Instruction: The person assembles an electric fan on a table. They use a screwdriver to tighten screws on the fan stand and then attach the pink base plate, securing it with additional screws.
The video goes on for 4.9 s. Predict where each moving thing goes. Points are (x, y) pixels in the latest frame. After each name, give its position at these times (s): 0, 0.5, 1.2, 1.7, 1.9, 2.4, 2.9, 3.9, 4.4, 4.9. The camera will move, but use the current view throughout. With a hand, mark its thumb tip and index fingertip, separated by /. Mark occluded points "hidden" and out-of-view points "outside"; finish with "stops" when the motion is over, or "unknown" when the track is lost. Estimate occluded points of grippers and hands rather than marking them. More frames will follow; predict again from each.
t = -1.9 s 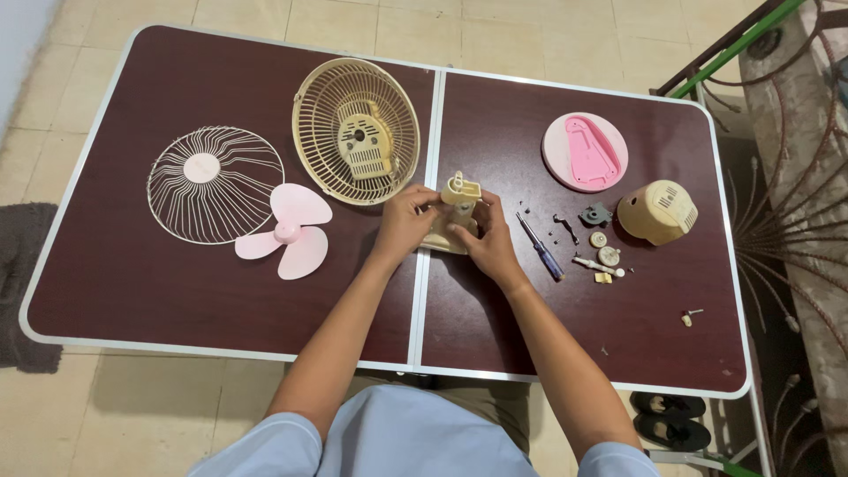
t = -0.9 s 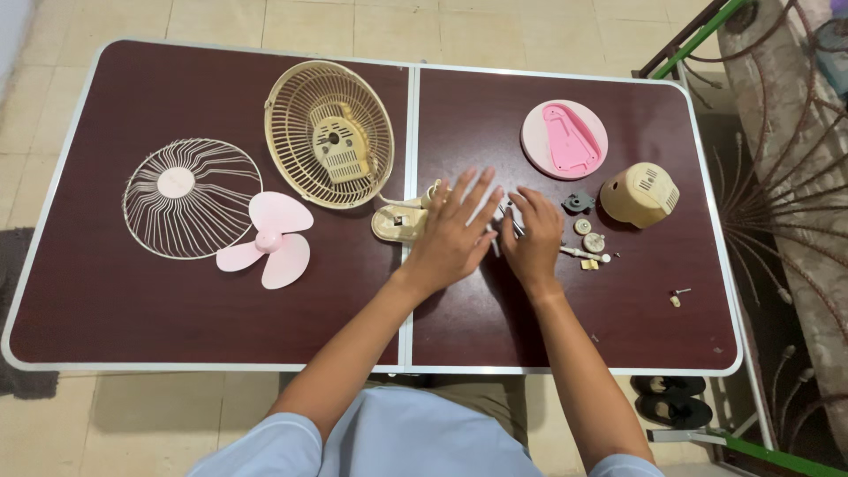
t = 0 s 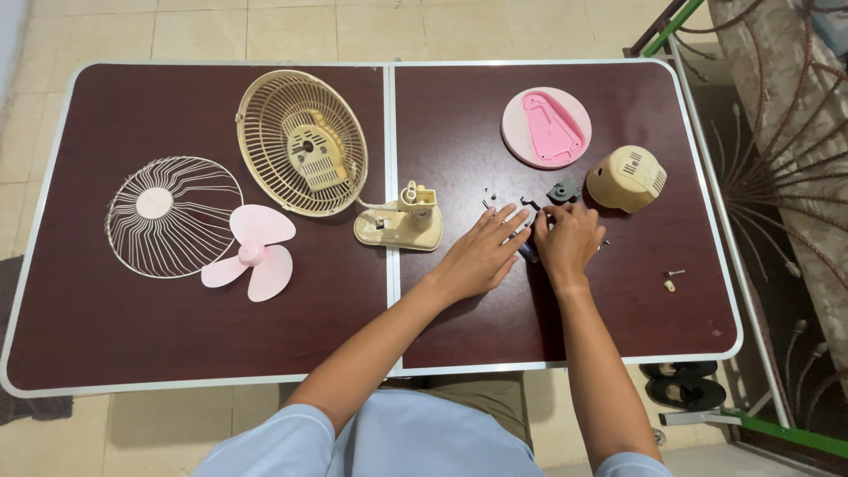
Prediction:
curved metal link: (531, 205) (524, 184) (442, 174) (422, 180) (423, 182) (430, 179) (432, 180) (427, 177) (408, 183) hidden
small dark screw: (493, 196) (493, 196) (493, 196) (493, 196) (493, 196) (493, 196) (492, 201) (445, 190) (408, 183) hidden
left hand: (515, 259)/(526, 230) (497, 249)/(511, 221) (423, 207)/(407, 172) (422, 213)/(410, 186) (421, 214)/(414, 190) (422, 214)/(414, 189) (421, 213)/(414, 187) (415, 202)/(409, 182) stops
right hand: (542, 214)/(546, 210) (529, 190)/(533, 188) (465, 176)/(461, 167) (445, 180)/(440, 173) (444, 182)/(439, 173) (510, 176)/(510, 168) (494, 204)/(496, 199) (449, 193)/(448, 183) (417, 188)/(413, 177) (413, 190)/(411, 180)

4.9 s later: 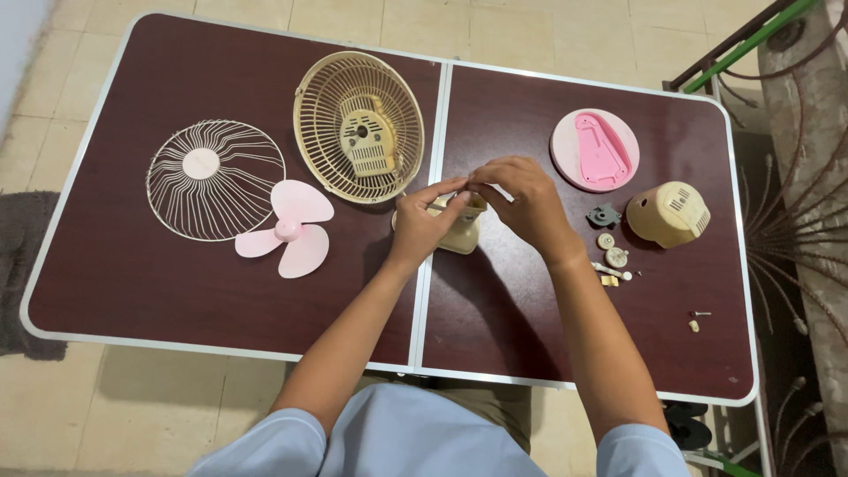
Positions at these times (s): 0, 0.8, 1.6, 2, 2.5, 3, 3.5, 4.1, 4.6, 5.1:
curved metal link: hidden hidden hidden hidden (469, 185) (477, 185) (490, 185) (496, 184) (494, 184) (490, 186)
blue-handled screwdriver: (563, 249) (563, 249) (563, 249) (563, 249) (563, 249) (563, 249) (563, 249) (579, 251) (590, 218) (553, 189)
right hand: (475, 189)/(477, 179) (473, 196)/(466, 182) (471, 196)/(468, 178) (472, 197)/(466, 184) (474, 198)/(468, 181) (484, 203)/(487, 174) (564, 221)/(576, 208) (555, 259)/(565, 255) (566, 228)/(576, 221) (544, 202)/(546, 183)

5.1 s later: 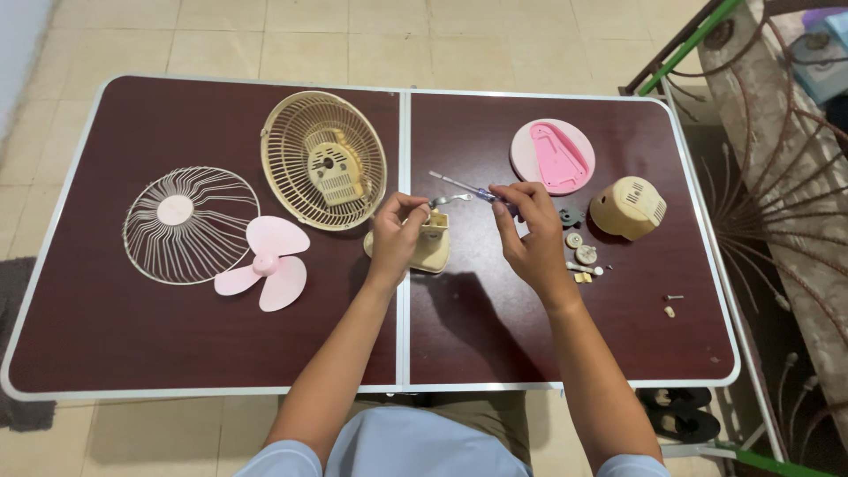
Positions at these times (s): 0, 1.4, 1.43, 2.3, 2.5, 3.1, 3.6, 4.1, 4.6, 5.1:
blue-handled screwdriver: (477, 192) (470, 184) (470, 184) (461, 186) (466, 185) (474, 184) (471, 184) (453, 169) (454, 169) (447, 176)
left hand: (426, 207)/(426, 204) (428, 210)/(428, 207) (428, 210)/(428, 206) (428, 210)/(428, 207) (427, 209)/(428, 207) (427, 209)/(428, 207) (426, 209)/(427, 207) (427, 208)/(428, 206) (428, 208)/(429, 203) (435, 222)/(431, 207)
right hand: (496, 206)/(495, 189) (483, 179)/(486, 167) (483, 179)/(487, 166) (472, 184)/(474, 174) (478, 184)/(482, 173) (487, 182)/(490, 172) (484, 175)/(490, 163) (445, 168)/(469, 128) (475, 149)/(473, 113) (450, 161)/(458, 131)

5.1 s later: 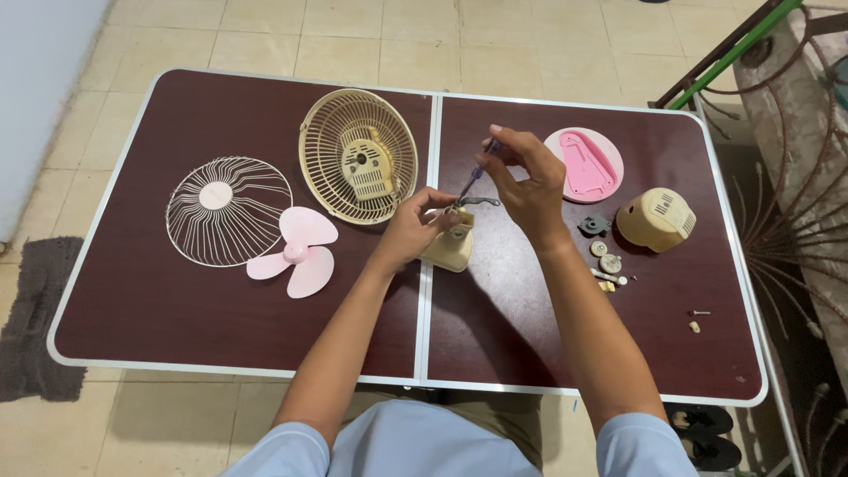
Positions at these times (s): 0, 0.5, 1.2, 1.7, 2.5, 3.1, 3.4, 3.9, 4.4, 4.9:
cream fan stand: (450, 241) (453, 238) (457, 222) stops
curved metal link: (480, 201) (476, 195) (487, 174) (484, 175) (477, 177) (483, 177) (487, 176) (485, 183) stops
blue-handled screwdriver: (477, 172) (477, 168) (482, 151) (482, 150) (475, 151) (483, 148) (491, 155) stops
left hand: (460, 219)/(457, 205) (463, 224)/(460, 196) (465, 208)/(462, 181) (468, 209)/(465, 180) (467, 209)/(462, 182) (464, 211)/(462, 185) (464, 209)/(464, 181) (466, 211)/(468, 176) stops
right hand: (480, 159)/(490, 130) (485, 162)/(493, 125) (488, 138)/(498, 111) (487, 139)/(497, 108) (480, 143)/(485, 107) (492, 137)/(502, 101) (501, 143)/(520, 118) (501, 148)/(508, 114) (495, 142)/(503, 106) (495, 142)/(503, 114)

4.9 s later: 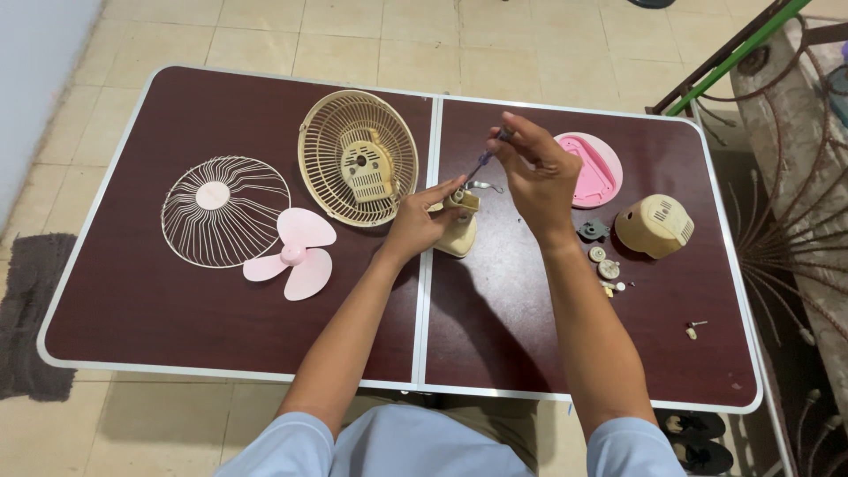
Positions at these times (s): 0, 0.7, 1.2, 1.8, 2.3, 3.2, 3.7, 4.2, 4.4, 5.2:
blue-handled screwdriver: (486, 156) (486, 154) (485, 152) (477, 144) (482, 149) (540, 176) (535, 213) stops
left hand: (465, 214)/(468, 177) (463, 212)/(463, 174) (462, 208)/(461, 171) (457, 208)/(461, 169) (464, 208)/(462, 169) (503, 243)/(510, 207) (509, 274)/(522, 242) (506, 275)/(513, 253) stops
right hand: (494, 143)/(503, 115) (500, 138)/(509, 118) (499, 144)/(509, 117) (488, 140)/(490, 93) (491, 135)/(499, 106) (553, 196)/(558, 196) (540, 230)/(545, 226) (536, 237)/(540, 234) (531, 237)/(538, 233) (526, 235)/(534, 233)

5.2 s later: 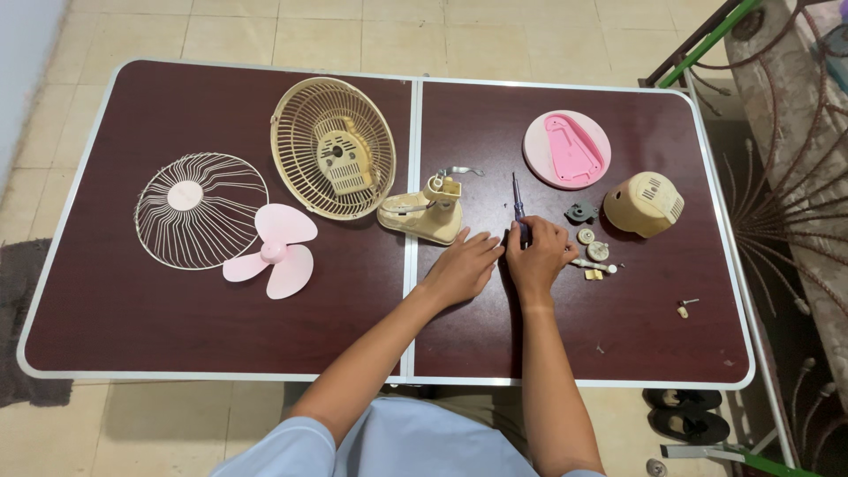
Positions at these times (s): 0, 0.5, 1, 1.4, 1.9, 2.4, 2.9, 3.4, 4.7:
cream fan stand: (427, 212) (427, 212) (427, 212) (433, 211) (436, 212) (442, 220) (445, 222) (451, 225) (444, 228)
curved metal link: (464, 170) (464, 170) (464, 170) (465, 163) (434, 150) (424, 157) hidden hidden hidden
left hand: (491, 265)/(500, 249) (422, 223)/(416, 204) (416, 217)/(413, 199) (419, 208)/(426, 199) (421, 194)/(425, 187) (423, 199)/(429, 191) (429, 206)/(428, 197) (409, 206)/(423, 198) (421, 210)/(433, 199)
right hand: (513, 226)/(522, 223) (507, 225)/(513, 222) (464, 222)/(472, 201) (444, 211)/(453, 177) (443, 205)/(450, 173) (445, 203)/(447, 179) (449, 206)/(447, 187) (455, 208)/(453, 193) (451, 204)/(446, 204)

